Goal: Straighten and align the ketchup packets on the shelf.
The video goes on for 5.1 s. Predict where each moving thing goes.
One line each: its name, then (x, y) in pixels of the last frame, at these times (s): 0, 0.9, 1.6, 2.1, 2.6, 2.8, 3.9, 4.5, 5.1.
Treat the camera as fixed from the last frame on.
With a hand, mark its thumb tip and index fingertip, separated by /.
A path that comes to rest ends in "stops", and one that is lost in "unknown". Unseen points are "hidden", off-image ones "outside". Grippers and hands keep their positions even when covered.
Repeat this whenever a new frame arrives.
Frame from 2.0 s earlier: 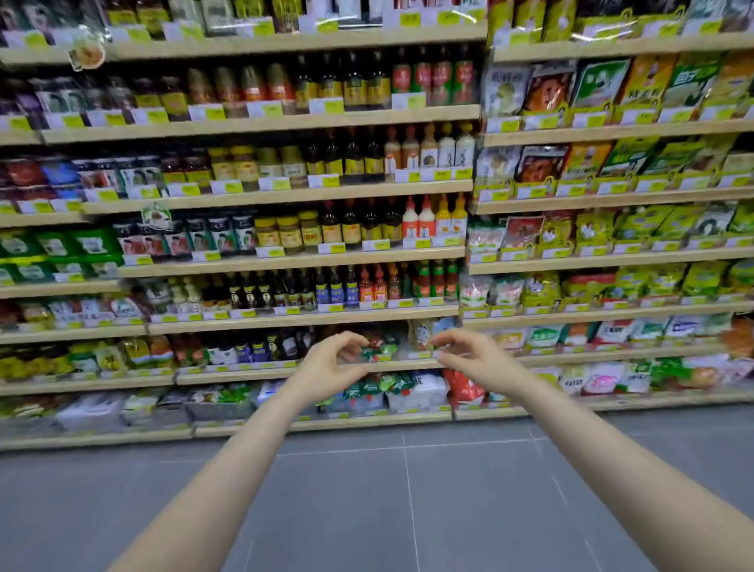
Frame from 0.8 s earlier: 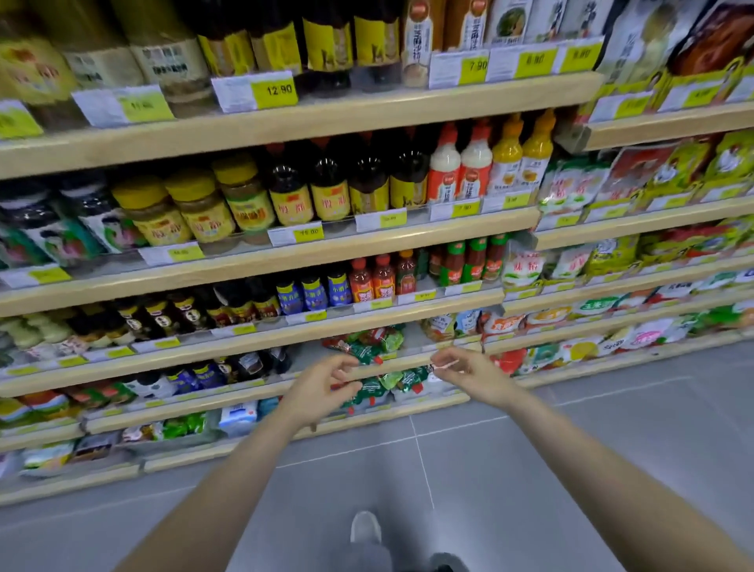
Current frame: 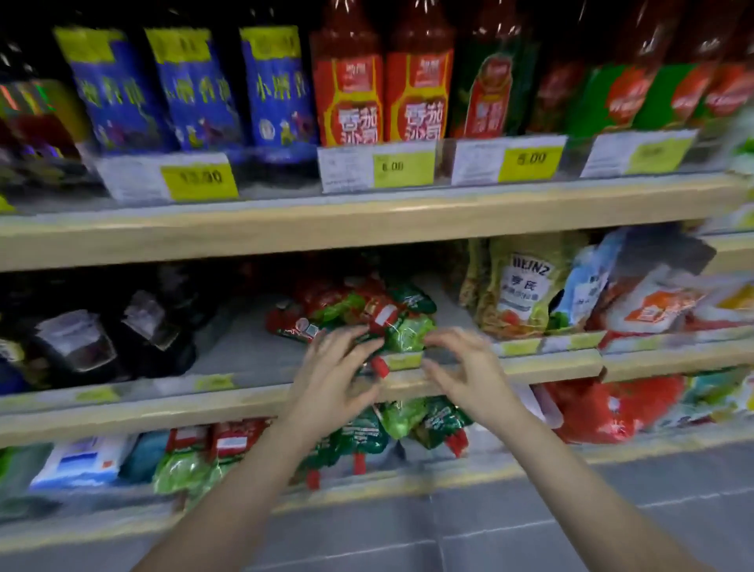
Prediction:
dark green ketchup pouch with red cap: (411, 300) (411, 300) (411, 300) (411, 300) (389, 320) (387, 321) (401, 341) (415, 341) (452, 359)
dark green ketchup pouch with red cap: (309, 331) (281, 345) (232, 348) stops
red ketchup pouch with light green top: (394, 321) (347, 313) (326, 314) stops
left hand: (381, 380)/(379, 342) (321, 377)/(322, 344) (369, 370)/(353, 338) (370, 369)/(356, 346) (368, 370)/(351, 360) (367, 370)/(351, 361) (377, 376)/(357, 331) (425, 358)/(413, 306) (454, 390)/(449, 352)
right hand: (422, 362)/(419, 345) (380, 333)/(372, 314) (401, 337)/(402, 329) (409, 342)/(403, 336) (397, 350)/(396, 340) (394, 350)/(398, 342) (404, 346)/(408, 318) (431, 341)/(423, 326) (467, 305)/(465, 298)

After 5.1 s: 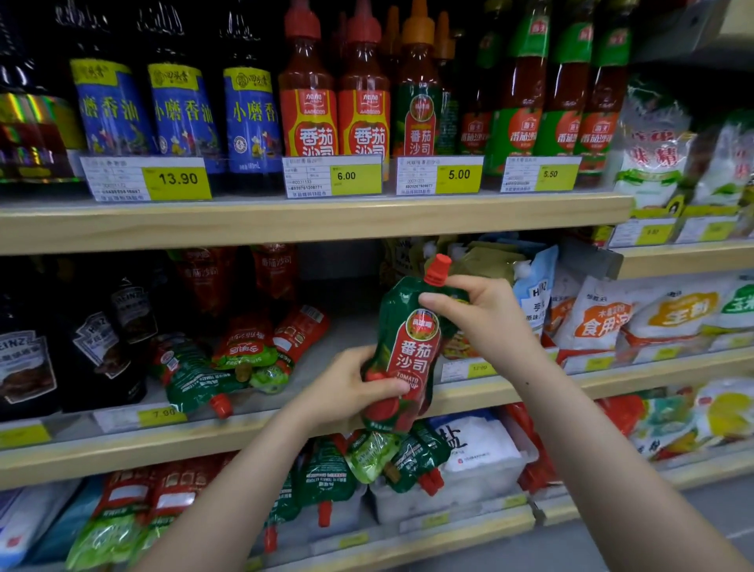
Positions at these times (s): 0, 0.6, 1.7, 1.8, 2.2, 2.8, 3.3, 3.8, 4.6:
dark green ketchup pouch with red cap: (410, 350) (406, 392) (396, 312) (394, 311) (386, 299) (371, 291) stops
dark green ketchup pouch with red cap: (187, 373) (187, 373) (187, 373) (187, 373) (187, 373) (187, 373) (182, 374) (187, 370) (353, 327)
left hand: (416, 386)/(410, 356) (406, 413)/(409, 402) (340, 390)/(326, 376) (339, 388)/(327, 376) (337, 388)/(328, 377) (298, 378)/(296, 345) (215, 440)/(196, 372) (201, 390)/(187, 341) (288, 347)/(292, 328)
right hand: (418, 293)/(416, 286) (431, 320)/(416, 336) (390, 334)/(415, 305) (381, 345)/(417, 309) (379, 325)/(407, 304) (343, 351)/(360, 312) (216, 421)/(203, 379) (183, 356)/(176, 340) (359, 325)/(358, 313)

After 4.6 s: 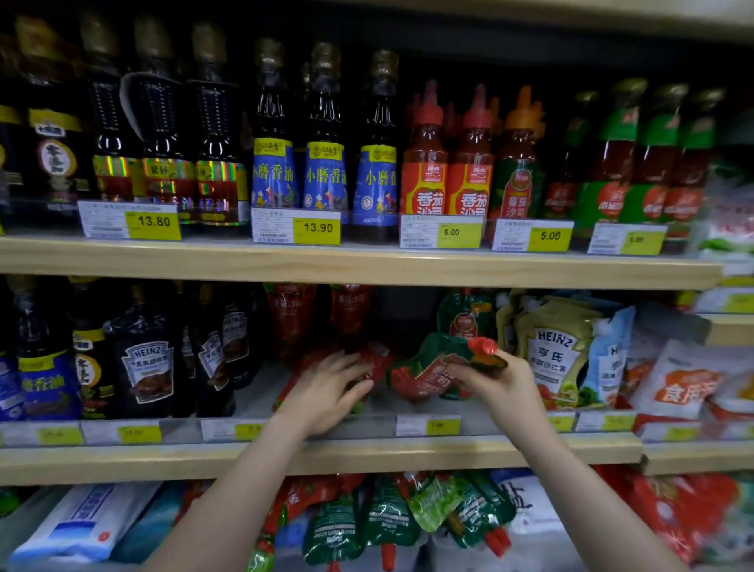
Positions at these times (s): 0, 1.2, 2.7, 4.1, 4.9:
dark green ketchup pouch with red cap: (439, 367) (406, 356) (411, 338) stops
left hand: (370, 380)/(371, 362) (411, 387)/(387, 356) (377, 379)/(355, 343) (373, 389)/(362, 353) (312, 394)/(318, 375)
right hand: (448, 365)/(448, 353) (402, 315)/(409, 320) (470, 394)/(464, 382) (463, 380)/(478, 355) (391, 402)/(390, 404)

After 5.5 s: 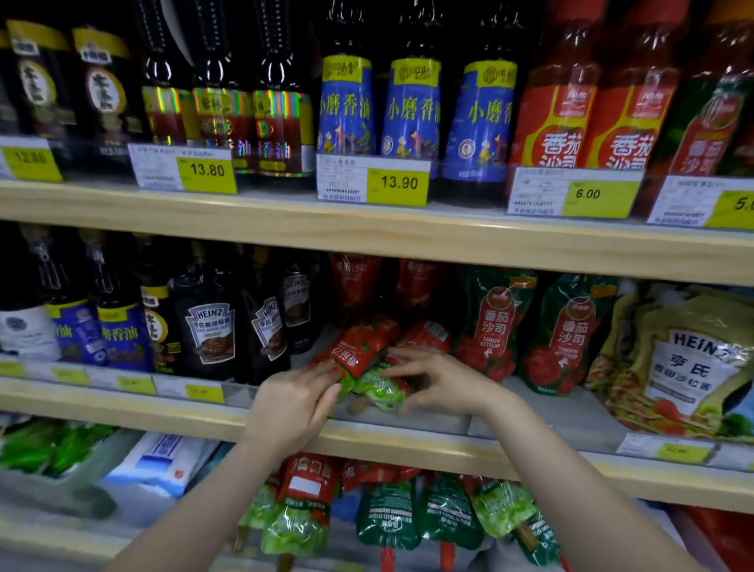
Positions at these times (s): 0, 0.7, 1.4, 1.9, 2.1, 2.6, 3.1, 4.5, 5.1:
red ketchup pouch with light green top: (403, 363) (399, 354) (407, 353) (401, 345) (410, 330) (413, 316) (414, 300) stops
red ketchup pouch with light green top: (352, 354) (352, 354) (352, 354) (352, 354) (352, 354) (352, 354) (337, 360) (321, 338) (330, 333)
left hand: (339, 383)/(333, 382) (343, 382)/(338, 377) (403, 350)/(401, 362) (336, 385)/(334, 374) (335, 385)/(330, 383) (330, 385)/(328, 388) (266, 415)/(280, 381) (298, 411)/(288, 361) (349, 366)/(300, 316)
right hand: (397, 402)/(376, 369) (404, 366)/(394, 362) (434, 311)/(422, 314) (395, 372)/(417, 348) (406, 354)/(424, 329) (412, 336)/(436, 313) (357, 390)/(343, 363) (336, 321)/(327, 322) (344, 314)/(347, 309)

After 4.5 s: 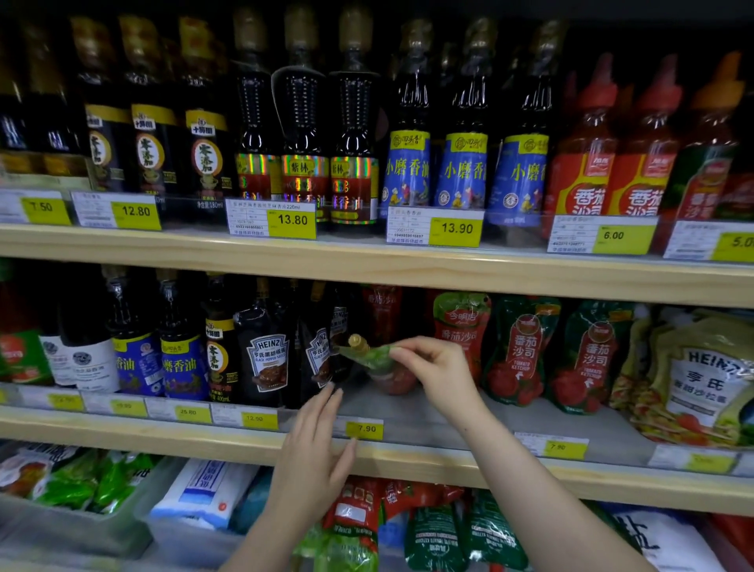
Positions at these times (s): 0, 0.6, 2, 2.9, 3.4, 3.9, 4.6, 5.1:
red ketchup pouch with light green top: (379, 363) (380, 360) (473, 410) (459, 363) (403, 359) (397, 340) stops
left hand: (356, 433)/(342, 387) (397, 390)/(348, 344) (490, 459)/(478, 422) (455, 407)/(454, 366) (412, 391)/(396, 353) (418, 365)/(370, 341) (461, 381)/(441, 364) (414, 365)/(362, 340)
right hand: (390, 347)/(384, 348) (393, 341)/(397, 336) (483, 389)/(492, 384) (516, 389)/(504, 382) (499, 401)/(496, 392) (467, 394)/(456, 379) (531, 418)/(526, 418) (546, 417)/(540, 423)

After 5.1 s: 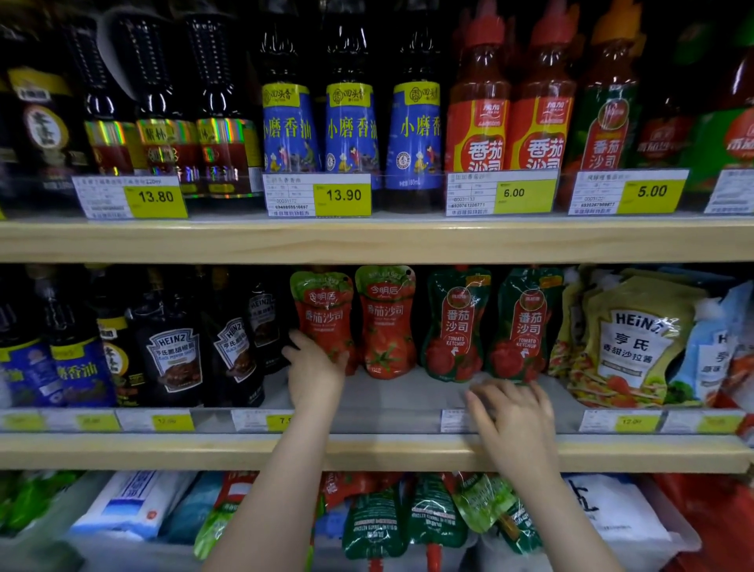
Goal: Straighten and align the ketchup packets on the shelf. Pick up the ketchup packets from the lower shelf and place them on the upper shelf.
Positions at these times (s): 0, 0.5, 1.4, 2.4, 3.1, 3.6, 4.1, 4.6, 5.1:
dark green ketchup pouch with red cap: (522, 525) (522, 525) (522, 525) (522, 525) (597, 516) (607, 491) (584, 510) (560, 460) (488, 399)
left hand: (347, 350)/(291, 328) (368, 360)/(316, 338) (485, 433)/(471, 404) outside/(530, 522) outside/(530, 520) (655, 557)/(611, 500) outside/(590, 526) (622, 527)/(570, 460) (524, 403)/(504, 394)
right hand: (474, 393)/(473, 398) (474, 398)/(471, 400) (572, 434)/(560, 400) outside/(563, 535) (650, 557)/(640, 536) (633, 407)/(634, 408) (597, 435)/(599, 450) (611, 405)/(603, 414) (634, 481)/(617, 459)

